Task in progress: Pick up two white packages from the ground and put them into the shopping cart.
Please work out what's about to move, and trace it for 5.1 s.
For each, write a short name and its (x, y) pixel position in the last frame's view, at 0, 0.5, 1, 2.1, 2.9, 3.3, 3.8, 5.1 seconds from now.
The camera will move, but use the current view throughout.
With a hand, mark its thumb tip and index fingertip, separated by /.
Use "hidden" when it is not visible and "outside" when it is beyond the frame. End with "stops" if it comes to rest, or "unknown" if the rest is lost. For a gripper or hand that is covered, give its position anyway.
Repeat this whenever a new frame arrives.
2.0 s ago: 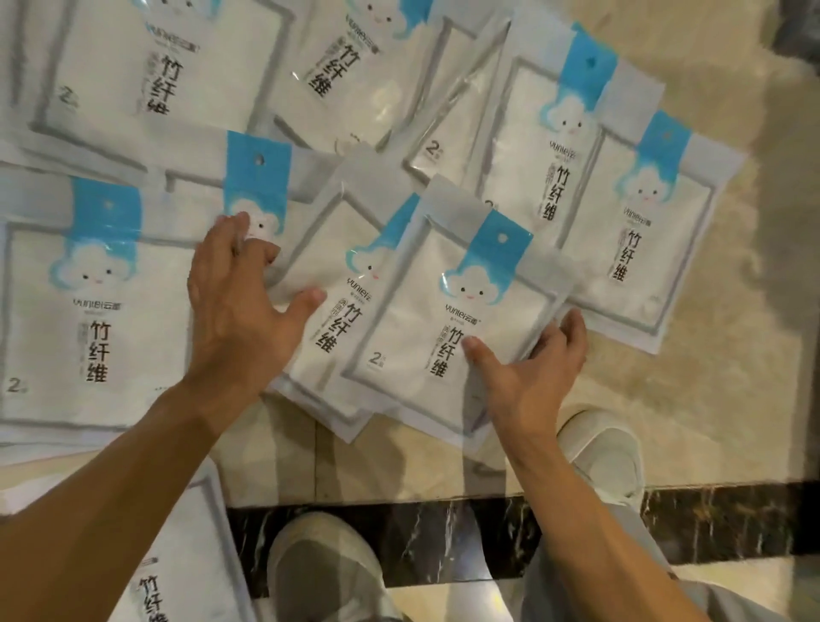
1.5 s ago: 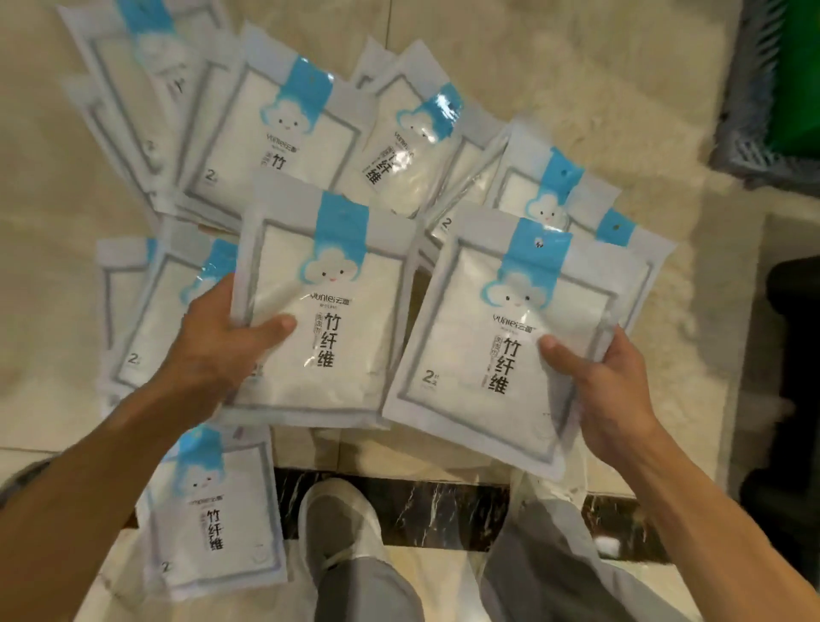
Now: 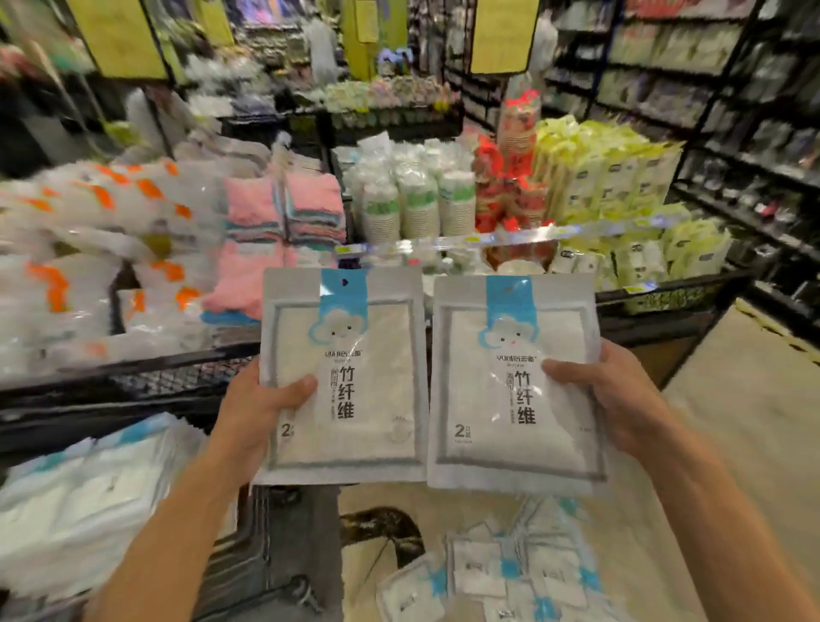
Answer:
white cloth package with blue tab: (343, 377) (2, 602) outside outside (14, 514) (21, 517) (2, 500) (2, 500)
white cloth package with blue tab: (516, 383) (308, 455) (39, 545) (87, 451) (126, 480) (120, 484) (125, 476) (125, 476)
left hand: (328, 381)/(310, 357) outside outside outside outside outside outside (107, 566)/(144, 502)
right hand: (542, 373)/(539, 350) (320, 433)/(316, 400) (20, 523)/(30, 481) (75, 432)/(84, 415) (113, 461)/(135, 449) (112, 460)/(144, 428) (72, 448)/(109, 417) outside

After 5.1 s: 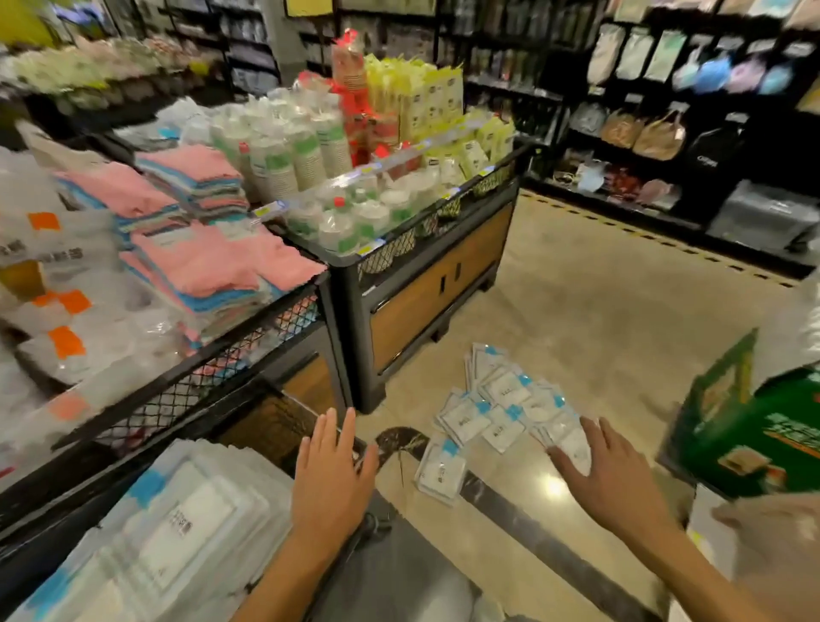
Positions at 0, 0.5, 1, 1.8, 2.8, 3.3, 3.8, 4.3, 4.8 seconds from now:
white cloth package with blue tab: (442, 469) (442, 469) (442, 469) (442, 469) (443, 462) (435, 442) (436, 338) (371, 232) (339, 302)
white cloth package with blue tab: (504, 428) (504, 428) (504, 428) (504, 428) (512, 431) (506, 423) (503, 322) (446, 220) (382, 233)
left hand: (372, 439)/(347, 403) (472, 395)/(441, 365) (464, 374)/(441, 352) (445, 411)/(428, 400) (436, 451)/(426, 445) (426, 436)/(424, 429) (423, 330)/(415, 325) (359, 223)/(338, 227) (329, 306)/(265, 326)
right hand: (552, 441)/(579, 419) (633, 419)/(655, 404) (601, 380)/(632, 378) (517, 397)/(540, 387) (514, 437)/(527, 437) (514, 426)/(518, 418) (513, 319)/(512, 311) (457, 210)/(449, 199) (392, 214)/(378, 199)

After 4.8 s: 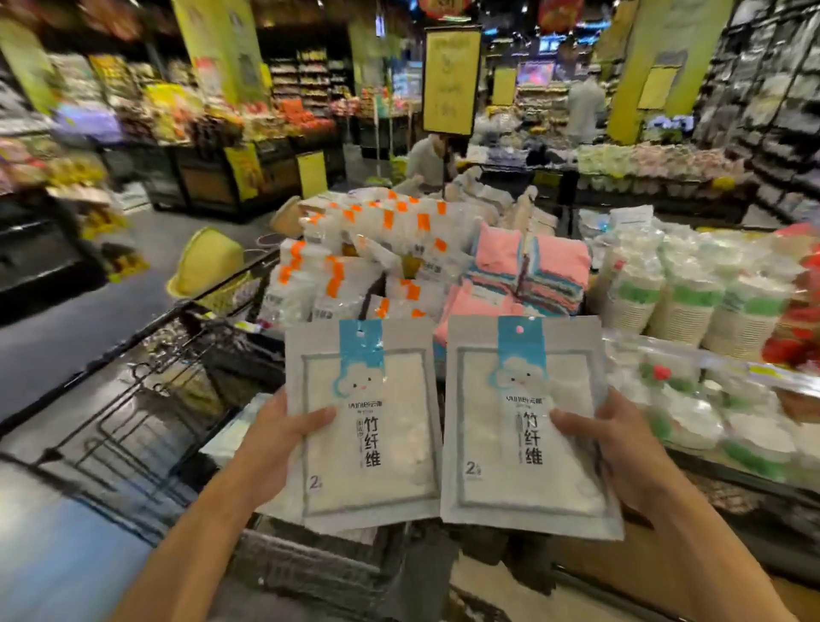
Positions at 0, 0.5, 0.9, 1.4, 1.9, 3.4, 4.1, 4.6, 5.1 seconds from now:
white cloth package with blue tab: (366, 426) (111, 519) (47, 520) (143, 433) (205, 414) (260, 435) (260, 435) hidden hidden
white cloth package with blue tab: (529, 426) (319, 461) (257, 475) (276, 422) (309, 430) (307, 436) (307, 436) (307, 436) hidden
left hand: (348, 418)/(337, 387) (67, 513)/(95, 493) (9, 516)/(32, 498) (120, 425)/(126, 417) (190, 406)/(191, 399) (242, 397)/(242, 386) (270, 360)/(275, 340) (339, 470)/(371, 445) outside/(513, 616)
right hand: (552, 420)/(556, 392) (329, 453)/(333, 416) (257, 462)/(273, 430) (283, 408)/(292, 391) (316, 418)/(330, 407) (310, 407)/(337, 393) (314, 381)/(367, 378) (307, 598)/outside outside

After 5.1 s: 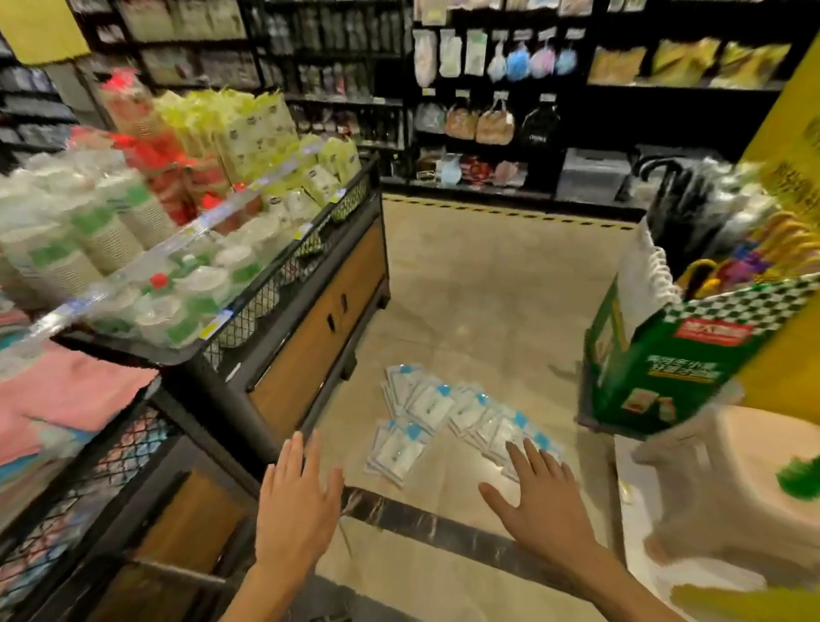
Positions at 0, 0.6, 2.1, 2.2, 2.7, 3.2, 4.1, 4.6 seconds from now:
white cloth package with blue tab: (510, 436) (510, 436) (510, 436) (510, 436) (509, 435) (501, 408) (418, 214) (343, 150)
white cloth package with blue tab: (541, 449) (541, 449) (541, 449) (541, 449) (540, 458) (550, 429) (499, 219) (426, 154)
left hand: (340, 455)/(315, 423) (454, 360)/(435, 341) (501, 422)/(494, 408) (503, 427)/(495, 411) (500, 430)/(493, 424) (491, 405)/(493, 398) (405, 214)/(395, 214) (324, 160)/(307, 160)
right hand: (488, 477)/(509, 433) (581, 399)/(614, 384) (546, 454)/(572, 453) (542, 458)/(572, 459) (544, 466)/(561, 466) (561, 439)/(567, 433) (511, 216)/(511, 210) (436, 138)/(431, 128)

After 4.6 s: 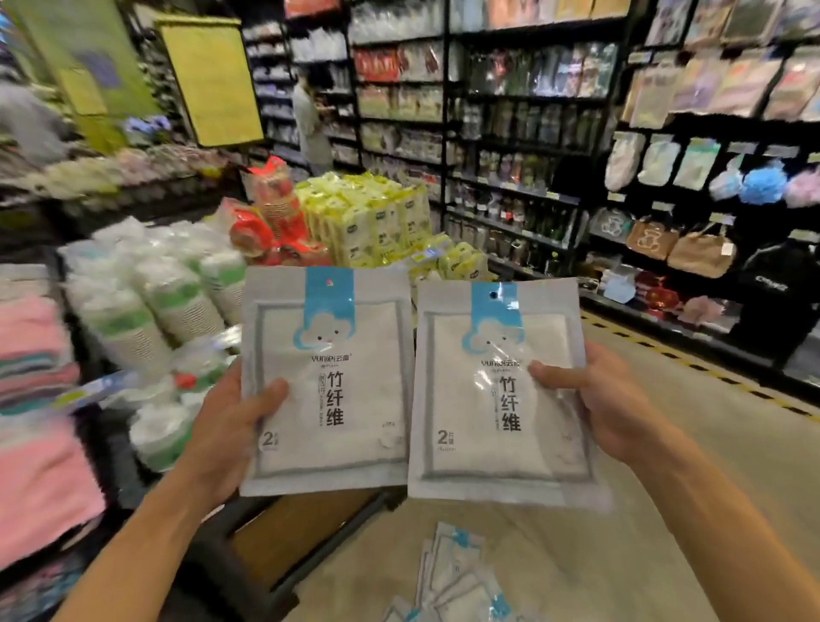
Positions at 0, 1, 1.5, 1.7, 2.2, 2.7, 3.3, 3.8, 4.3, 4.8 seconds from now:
white cloth package with blue tab: (328, 381) hidden hidden hidden hidden hidden outside outside outside outside
white cloth package with blue tab: (502, 391) hidden hidden hidden hidden outside outside outside outside outside

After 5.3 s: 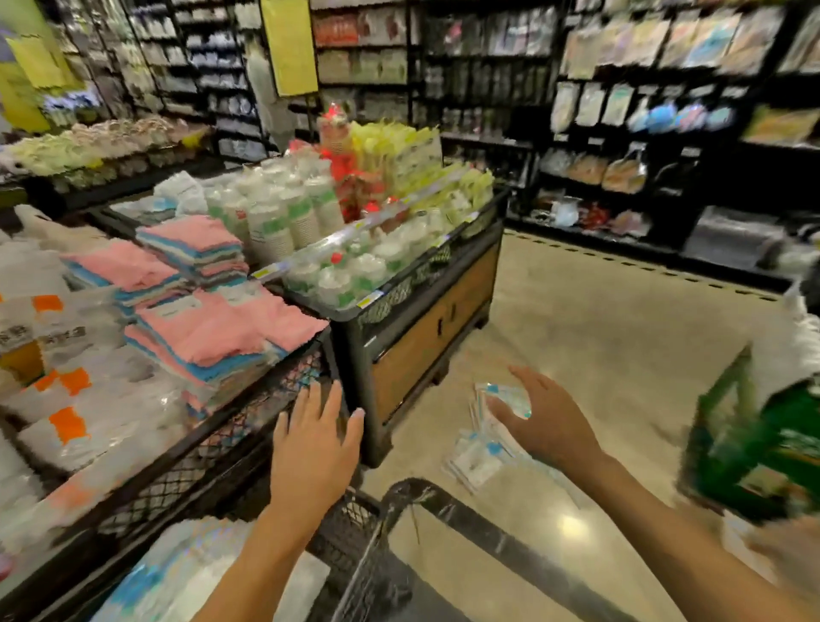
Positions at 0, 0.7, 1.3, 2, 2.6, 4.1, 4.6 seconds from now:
white cloth package with blue tab: hidden (553, 445) (553, 445) (553, 445) (553, 445) (569, 414) (546, 303)
white cloth package with blue tab: hidden (589, 476) (589, 476) (589, 476) (589, 476) (636, 420) (628, 298)
left hand: (357, 408)/(336, 375) (575, 334)/(556, 312) (596, 306)/(583, 300) (598, 350)/(589, 346) (574, 436)/(568, 428) (568, 394)/(569, 390) (550, 283)/(542, 277)
right hand: (490, 398)/(509, 366) (725, 365)/(754, 357) (731, 331)/(762, 341) (679, 383)/(704, 388) (613, 471)/(640, 478) (650, 422)/(649, 420) (639, 292)/(636, 291)

